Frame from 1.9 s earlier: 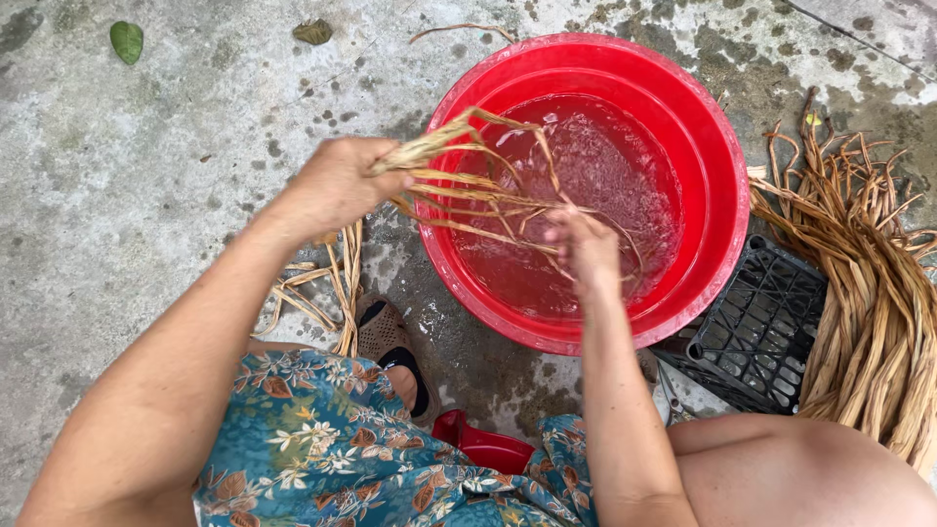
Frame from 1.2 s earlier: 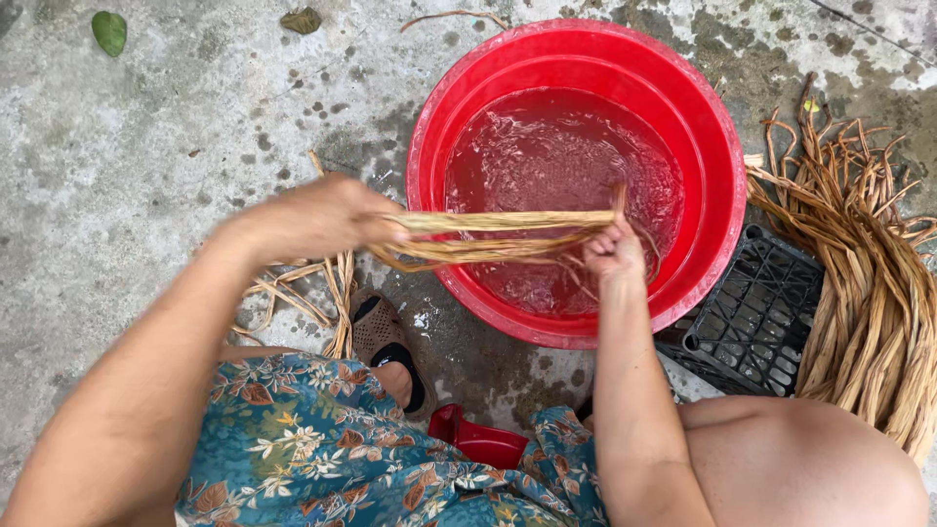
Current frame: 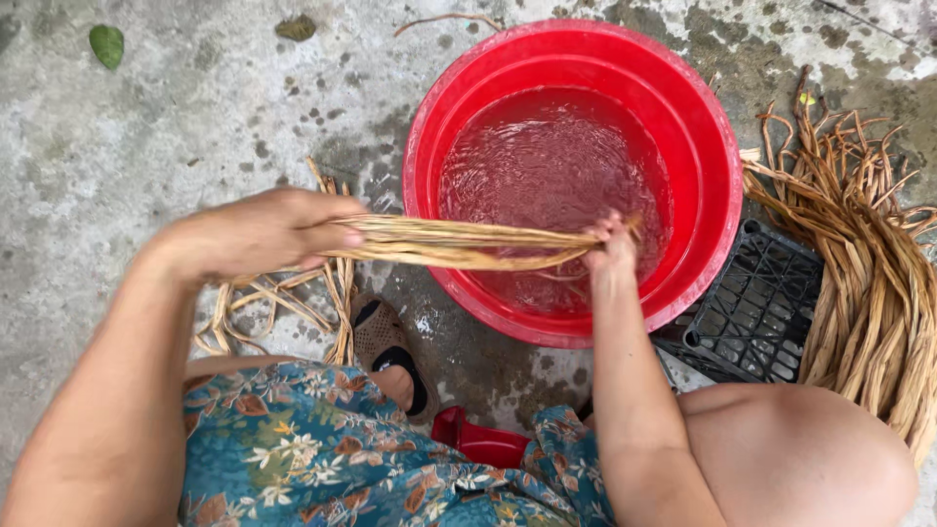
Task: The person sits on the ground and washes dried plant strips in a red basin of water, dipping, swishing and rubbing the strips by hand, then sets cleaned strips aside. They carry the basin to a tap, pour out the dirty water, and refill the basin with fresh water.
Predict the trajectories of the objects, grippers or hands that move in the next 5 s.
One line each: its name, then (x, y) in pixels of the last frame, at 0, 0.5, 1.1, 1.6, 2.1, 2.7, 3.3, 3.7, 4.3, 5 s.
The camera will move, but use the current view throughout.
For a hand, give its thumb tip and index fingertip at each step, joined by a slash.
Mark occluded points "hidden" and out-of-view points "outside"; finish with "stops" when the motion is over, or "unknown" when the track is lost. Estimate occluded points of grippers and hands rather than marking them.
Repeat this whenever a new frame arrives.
bundle of dried plant strips: (461, 242) (413, 158) (475, 223) (417, 224) (485, 224) (535, 204) (555, 267) (537, 211) (528, 227) (514, 217)
left hand: (367, 241)/(370, 254) (227, 142)/(221, 167) (430, 254)/(426, 261) (287, 207)/(293, 220) (448, 232)/(434, 241) (516, 225)/(486, 155) (540, 287)/(535, 274) (511, 236)/(503, 252) (513, 257)/(512, 256) (514, 236)/(511, 247)
right hand: (617, 200)/(612, 196) (696, 169)/(665, 181) (481, 198)/(444, 205) (637, 212)/(623, 214) (477, 269)/(500, 169) (523, 206)/(513, 203) (595, 202)/(579, 198) (545, 187)/(533, 174) (615, 192)/(584, 178) (511, 202)/(500, 194)

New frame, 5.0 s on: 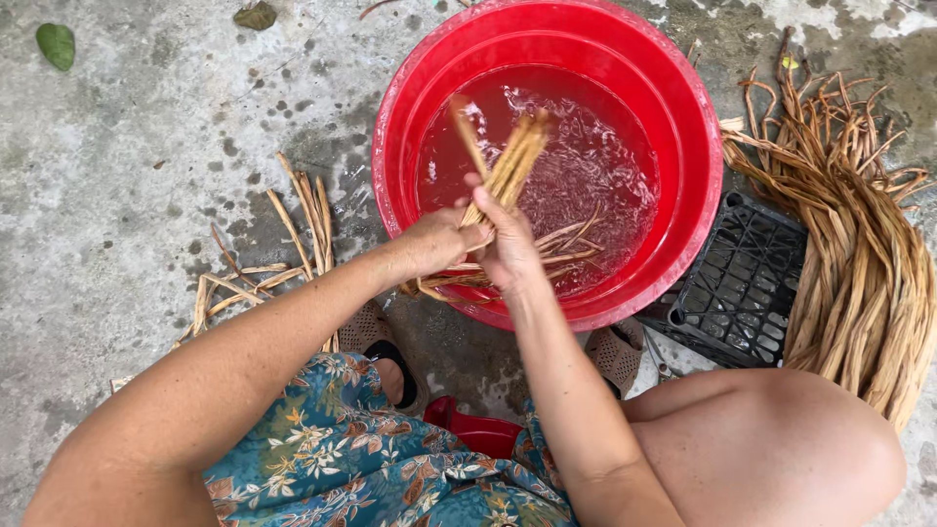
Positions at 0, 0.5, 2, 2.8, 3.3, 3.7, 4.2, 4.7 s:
bundle of dried plant strips: (488, 205) (498, 235) (488, 201) (479, 188) (490, 201) (516, 225) (508, 245) (473, 170)
left hand: (487, 225)/(487, 236) (463, 269)/(473, 247) (474, 231)/(468, 240) (480, 230)/(478, 227) (485, 226)/(478, 256) (481, 259)/(473, 275) (504, 278)/(488, 289) (474, 201)/(468, 206)
right hand: (482, 190)/(472, 181) (606, 179)/(564, 180) (487, 191)/(477, 193) (491, 196)/(481, 201) (469, 197)/(457, 196) (633, 181)/(605, 177) (510, 183)/(500, 173) (518, 209)/(579, 118)

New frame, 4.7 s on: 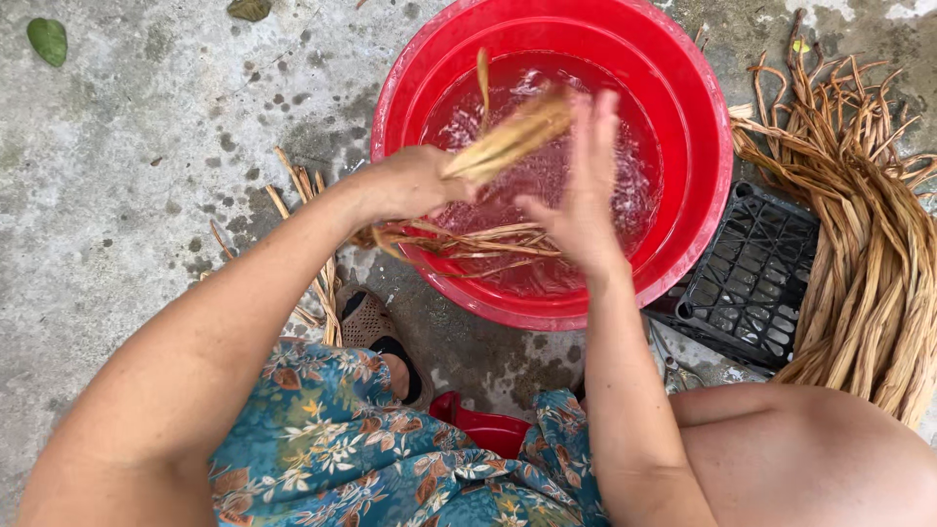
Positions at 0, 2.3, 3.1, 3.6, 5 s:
bundle of dried plant strips: (476, 164) (496, 27) (527, 113) hidden hidden
left hand: (476, 196)/(471, 201) (493, 84)/outside (485, 200)/(500, 154) (466, 160)/(472, 121) (240, 217)/(223, 196)
right hand: (522, 203)/(585, 108) outside (555, 250)/(542, 248) unknown

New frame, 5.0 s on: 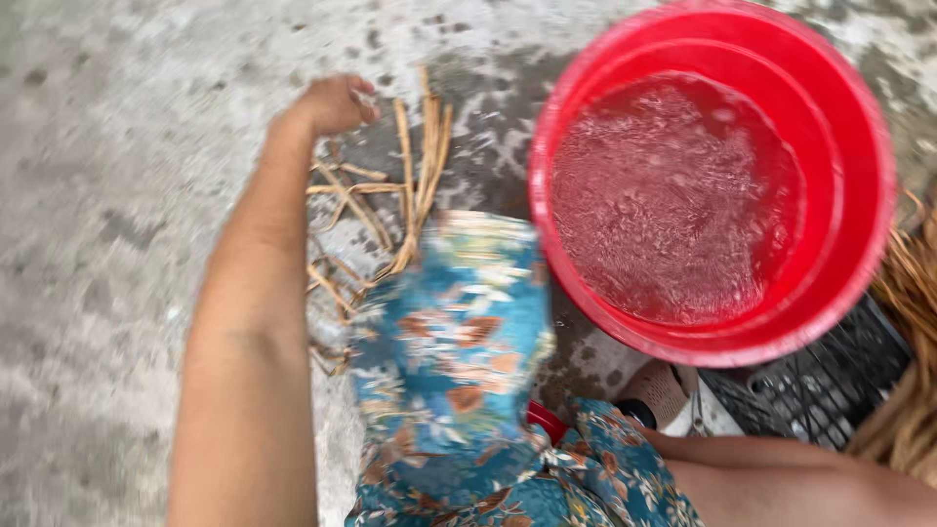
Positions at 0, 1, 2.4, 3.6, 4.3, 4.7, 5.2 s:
bundle of dried plant strips: (417, 183) (395, 184) (787, 69) (751, 73) outside (761, 179) (832, 122)
left hand: (390, 117)/(379, 89) (408, 193)/(394, 192) (562, 47)/(558, 49) (412, 156)/(407, 141) (582, 115)/(617, 99) (724, 141)/(746, 145) outside
right hand: (869, 317)/(908, 297) (794, 252)/(803, 224) (932, 171)/(913, 192) (859, 219)/(858, 223) outside (737, 192)/(740, 149) (782, 185)/(798, 166)

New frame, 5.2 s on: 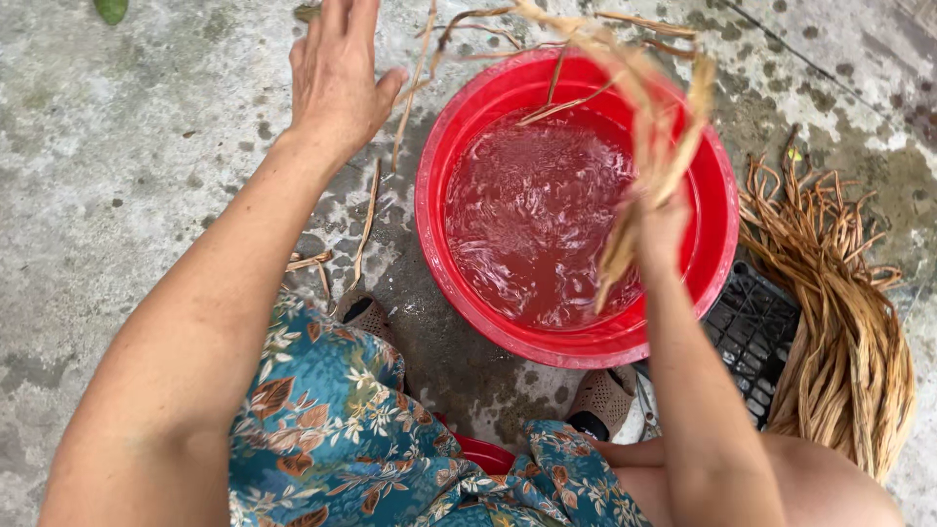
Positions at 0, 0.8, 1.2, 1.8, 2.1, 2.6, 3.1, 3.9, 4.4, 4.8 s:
bundle of dried plant strips: (651, 132) (573, 200) (570, 198) (560, 185) (570, 207) (591, 235) (581, 214) (575, 170) (612, 170) (622, 230)
left hand: (401, 77)/outside (455, 214)/(461, 193) (500, 262)/(498, 241) (572, 207)/(572, 222) (570, 251)/(556, 250) (474, 235)/(459, 236) (513, 238)/(490, 259) (417, 160)/(392, 182) (509, 206)/(506, 219) (537, 263)/(514, 286)
right hand: (637, 189)/(646, 170) (533, 276)/(531, 272) (545, 267)/(537, 266) (539, 208)/(526, 208) (566, 199)/(553, 199) (670, 210)/(651, 200) (527, 198)/(490, 197) (786, 166)/(762, 167) (572, 169)/(535, 178) (641, 177)/(637, 175)

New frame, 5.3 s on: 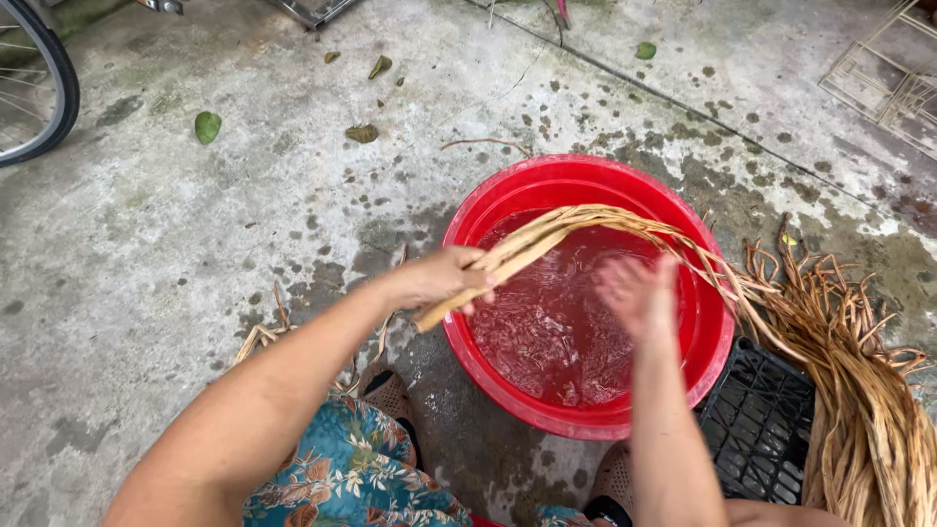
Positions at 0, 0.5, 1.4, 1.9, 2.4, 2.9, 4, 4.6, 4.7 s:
bundle of dried plant strips: (578, 220) (586, 253) (573, 250) (572, 260) (573, 276) (590, 292) (589, 282) (566, 307) (559, 307)
left hand: (496, 281)/(499, 286) (537, 306)/(538, 315) (527, 288)/(523, 295) (524, 293)/(523, 293) (518, 286)/(515, 283) (517, 310)/(512, 312) (521, 330)/(501, 355) (456, 309)/(439, 315) (438, 307)/(427, 299)
right hand: (671, 257)/(626, 262) (582, 254)/(559, 249) (548, 272)/(534, 288) (549, 275)/(538, 285) (609, 278)/(571, 279) (617, 274)/(600, 275) (561, 281)/(555, 285) (609, 281)/(607, 290) (621, 279)/(614, 283)

